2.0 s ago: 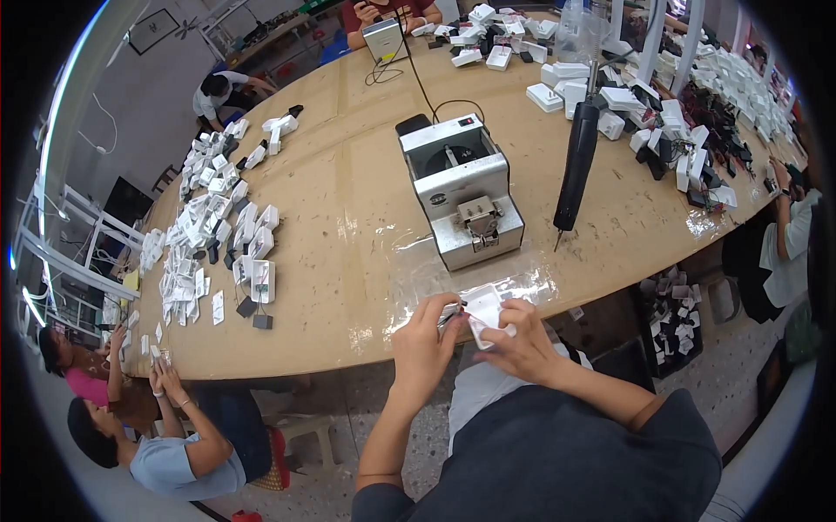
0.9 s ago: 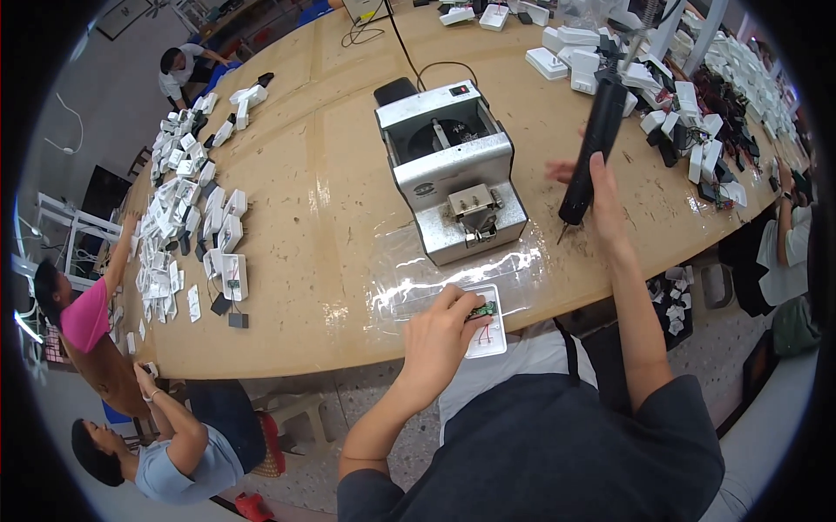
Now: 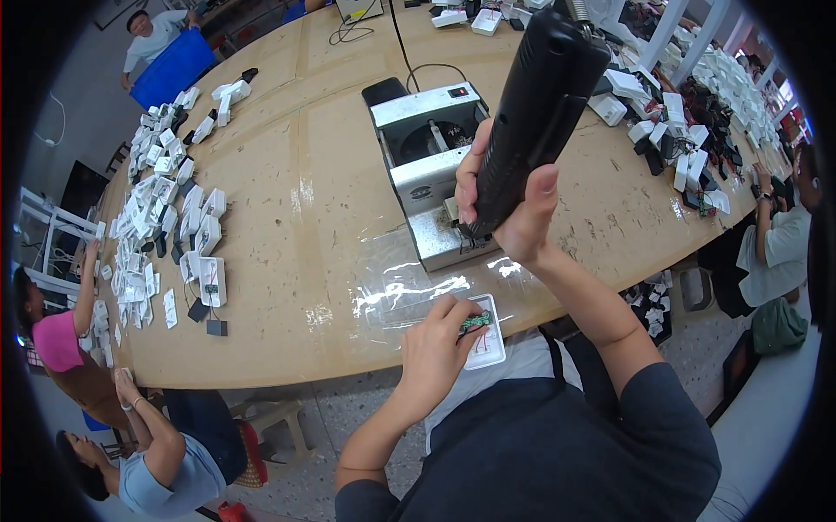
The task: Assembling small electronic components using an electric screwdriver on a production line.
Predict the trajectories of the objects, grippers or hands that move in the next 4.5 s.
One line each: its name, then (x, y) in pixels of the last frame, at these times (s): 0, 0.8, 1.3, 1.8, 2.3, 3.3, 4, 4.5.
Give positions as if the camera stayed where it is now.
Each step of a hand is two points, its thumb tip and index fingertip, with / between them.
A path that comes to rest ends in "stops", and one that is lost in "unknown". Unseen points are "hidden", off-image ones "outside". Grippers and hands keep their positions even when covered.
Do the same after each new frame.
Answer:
black electric screwdriver: (533, 120) (586, 234) (562, 265) (560, 289) (575, 132) stops
white plastic housing with wired circuit board: (481, 331) (484, 330) (485, 339) (481, 340) (198, 266) (220, 259) stops
white plastic housing with wired circuit board: hidden hidden hidden hidden (578, 79) (588, 280) (491, 324) (474, 333)
left hand: (484, 328)/(477, 312) (487, 325)/(478, 312) (486, 327)/(477, 312) (472, 333)/(464, 317) (233, 288)/(216, 268) (564, 300)/(568, 260) (454, 355)/(436, 319) (435, 331)/(428, 313)
right hand: (560, 172)/(472, 150) (590, 303)/(506, 234) (575, 324)/(502, 267) (569, 341)/(493, 300) (581, 82)/(588, 68) (620, 291)/(613, 275) (511, 298)/(516, 299) (491, 365)/(475, 350)

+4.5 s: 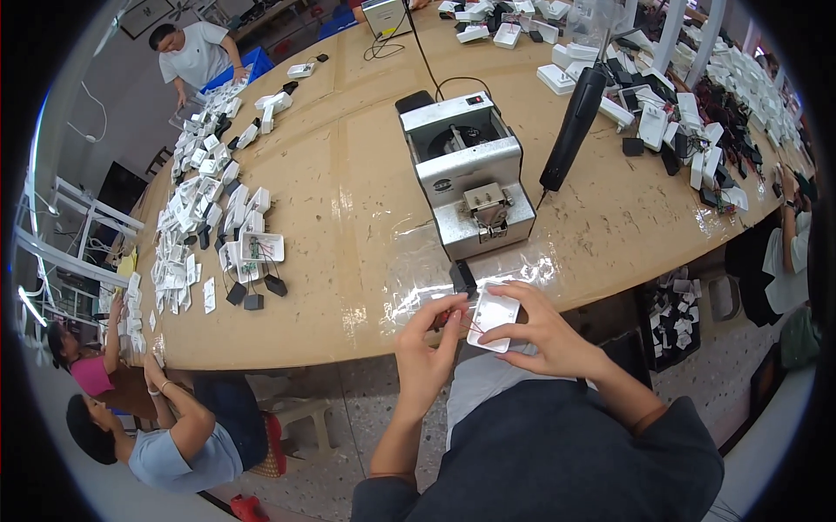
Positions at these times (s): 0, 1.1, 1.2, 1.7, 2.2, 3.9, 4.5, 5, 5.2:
black electric screwdriver: (572, 129) (572, 129) (572, 129) (572, 129) (572, 129) (514, 127) (565, 236) (546, 259) (610, 205)
white plastic housing with wired circuit board: (494, 320) (500, 324) (504, 322) (506, 318) (502, 319) (509, 316) (511, 323) (510, 328) (449, 337)
left hand: (457, 316)/(452, 299) (489, 311)/(491, 293) (489, 310)/(489, 293) (495, 316)/(494, 303) (500, 314)/(501, 300) (506, 313)/(504, 298) (506, 315)/(504, 301) (500, 318)/(498, 303) (438, 332)/(436, 315)
right hand: (509, 353)/(494, 336) (524, 349)/(500, 312) (525, 351)/(502, 312) (531, 346)/(512, 312) (568, 229)/(591, 178) (516, 175)/(484, 152) (577, 304)/(520, 247) (551, 315)/(505, 266) (625, 237)/(557, 214)

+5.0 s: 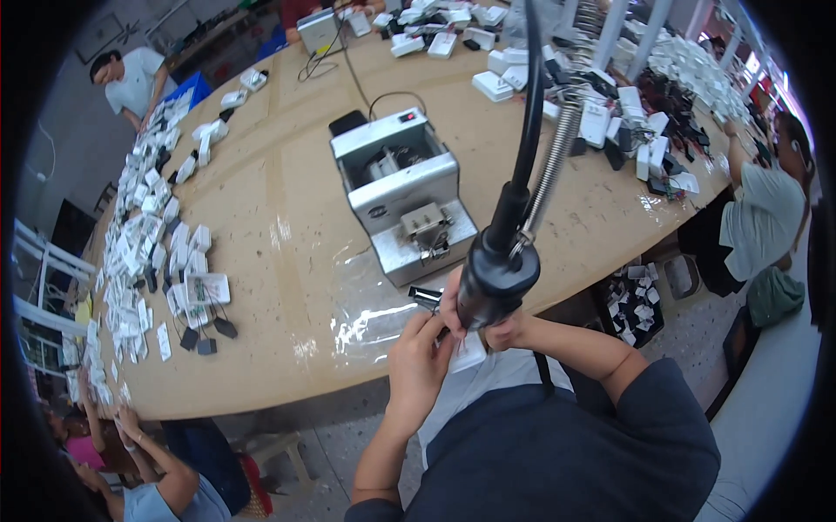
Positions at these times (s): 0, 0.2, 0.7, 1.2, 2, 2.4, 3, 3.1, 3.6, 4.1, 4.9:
black electric screwdriver: (494, 281) (556, 216) (527, 142) (527, 142) (527, 142) (527, 142) (527, 142) (523, 141) (534, 146) (543, 184) (462, 138)
white plastic housing with wired circuit board: (466, 347) (405, 364) (217, 305) stops
white plastic housing with wired circuit board: (554, 114) (554, 114) (573, 113) (549, 244) (450, 335) (453, 339) (453, 339) (455, 338) (451, 337) (454, 339) (460, 341)
left hand: (454, 338)/(451, 324) (393, 360)/(389, 344) (288, 309)/(270, 286) (549, 321)/(538, 274) (408, 346)/(415, 327) (440, 337)/(441, 312) (447, 331)/(441, 320) (449, 331)/(442, 320) (448, 333)/(443, 320) (452, 334)/(449, 323) (456, 338)/(453, 327)
right hand: (506, 337)/(452, 288) (575, 246)/(501, 229) (573, 120)/(583, 113) (617, 225)/(584, 222) (459, 372)/(458, 351) (462, 372)/(453, 339) (528, 158)/(534, 145) (518, 142)/(511, 137) (543, 140)/(519, 141) (612, 190)/(517, 186) (502, 169)/(424, 153)

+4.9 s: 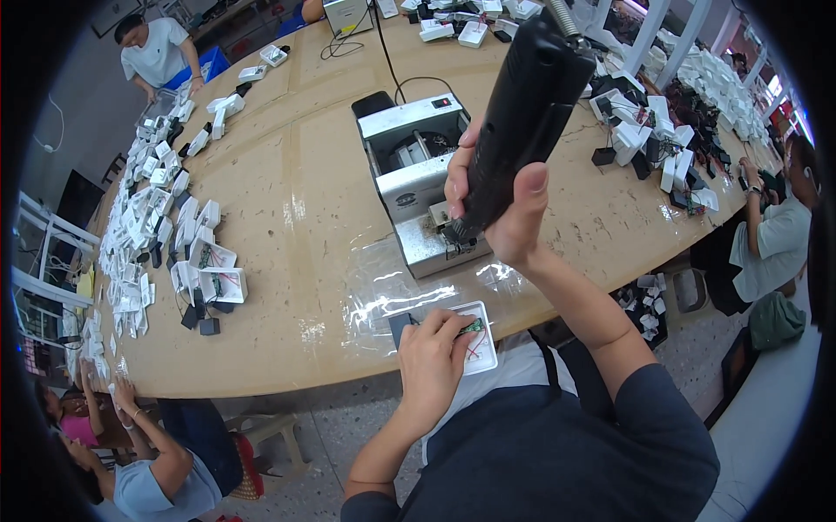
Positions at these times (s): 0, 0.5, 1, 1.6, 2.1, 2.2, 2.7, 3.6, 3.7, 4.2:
black electric screwdriver: (520, 128) (478, 133) (546, 258) (537, 283) (571, 207) (533, 183) (556, 139) stops
white plastic housing with wired circuit board: (474, 338) (475, 337) (479, 342) (479, 343) (403, 339) (299, 315) (243, 257) stops
white plastic housing with wired circuit board: hidden hidden hidden hidden (641, 140) (641, 140) (644, 148) (467, 362) (459, 353) (460, 343)
left hand: (471, 334)/(469, 322) (471, 332)/(468, 322) (472, 332)/(470, 321) (471, 333)/(469, 323) (384, 331)/(383, 316) (291, 313)/(285, 294) (475, 324)/(482, 284) (452, 361)/(434, 328) (449, 352)/(428, 320) (444, 343)/(440, 321)
right hand: (553, 166)/(460, 139) (512, 166)/(439, 150) (574, 323)/(484, 264) (548, 342)/(484, 286) (596, 229)/(521, 212) (565, 185)/(540, 169) (644, 152)/(641, 139) (474, 382)/(463, 372) (470, 371)/(459, 359) (471, 370)/(455, 328)

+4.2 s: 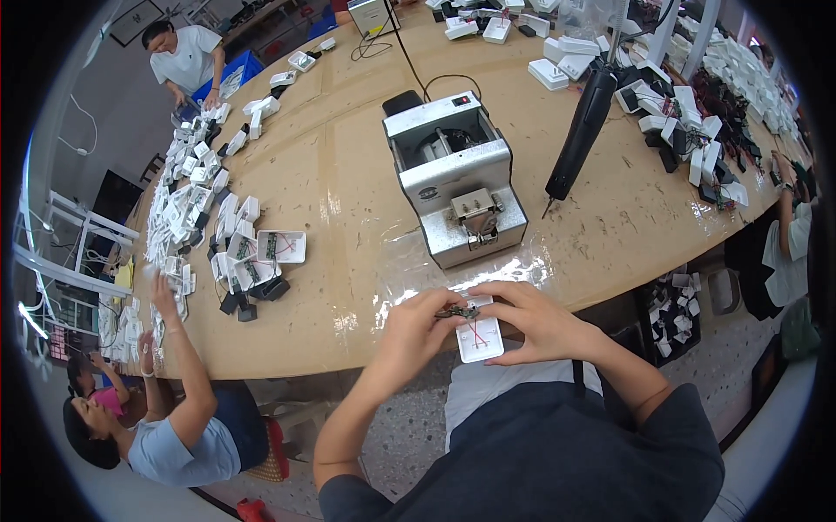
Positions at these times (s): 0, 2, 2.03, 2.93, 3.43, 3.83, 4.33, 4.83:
black electric screwdriver: (581, 133) (522, 117) (522, 117) (558, 218) (551, 239) (541, 259) (588, 218) (571, 144)
white plastic housing with wired circuit board: (478, 330) (483, 324) (483, 324) (483, 331) (484, 332) (484, 333) (439, 354) hidden
left hand: (468, 332)/(466, 310) (489, 326)/(491, 308) (489, 326)/(491, 307) (490, 321)/(487, 310) (489, 323)/(487, 309) (487, 323)/(485, 311) (430, 347)/(430, 333) (281, 275)/(264, 252)
right hand: (493, 359)/(480, 317) (488, 148)/(473, 120) (486, 148)/(471, 120) (511, 290)/(497, 223) (511, 302)/(503, 238) (494, 320)/(492, 256) (577, 246)/(541, 208) (549, 91)/(555, 72)

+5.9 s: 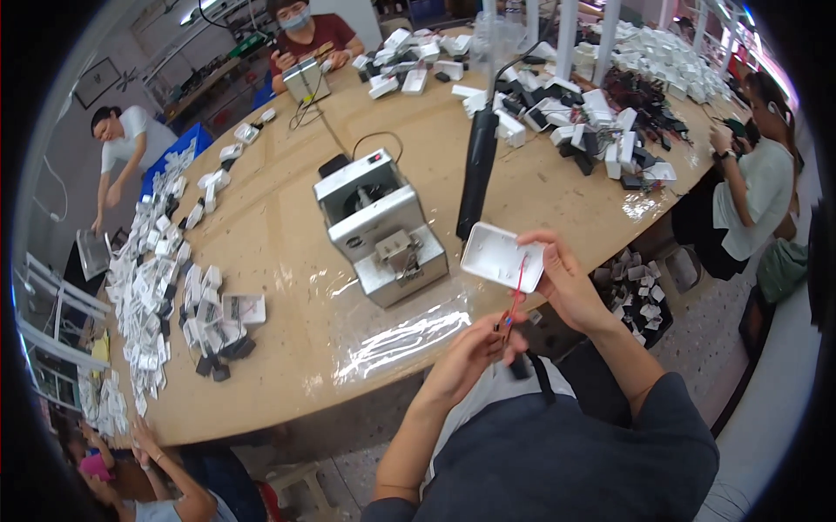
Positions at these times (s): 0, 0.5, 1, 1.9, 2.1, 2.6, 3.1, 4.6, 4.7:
black electric screwdriver: (477, 175) (477, 175) (477, 175) (477, 175) (477, 175) (461, 148) (388, 173) (466, 277) (464, 278)
white plastic housing with wired circuit board: (503, 257) (443, 332) (451, 344) (448, 347) (447, 349) (446, 350) (447, 347) (452, 352) (453, 351)
left hand: (496, 329)/(518, 312) (420, 359)/(399, 329) (427, 348)/(421, 323) (451, 343)/(443, 332) (450, 345)/(447, 334) (450, 349)/(448, 337) (448, 341)/(443, 333) stops
right hand: (551, 244)/(518, 241) (452, 371)/(465, 338) (475, 379)/(454, 355) (481, 302)/(487, 253) (486, 187)/(492, 166) (511, 139)/(429, 134) (402, 181)/(369, 167) (469, 317)/(428, 277) (467, 321)/(427, 279)

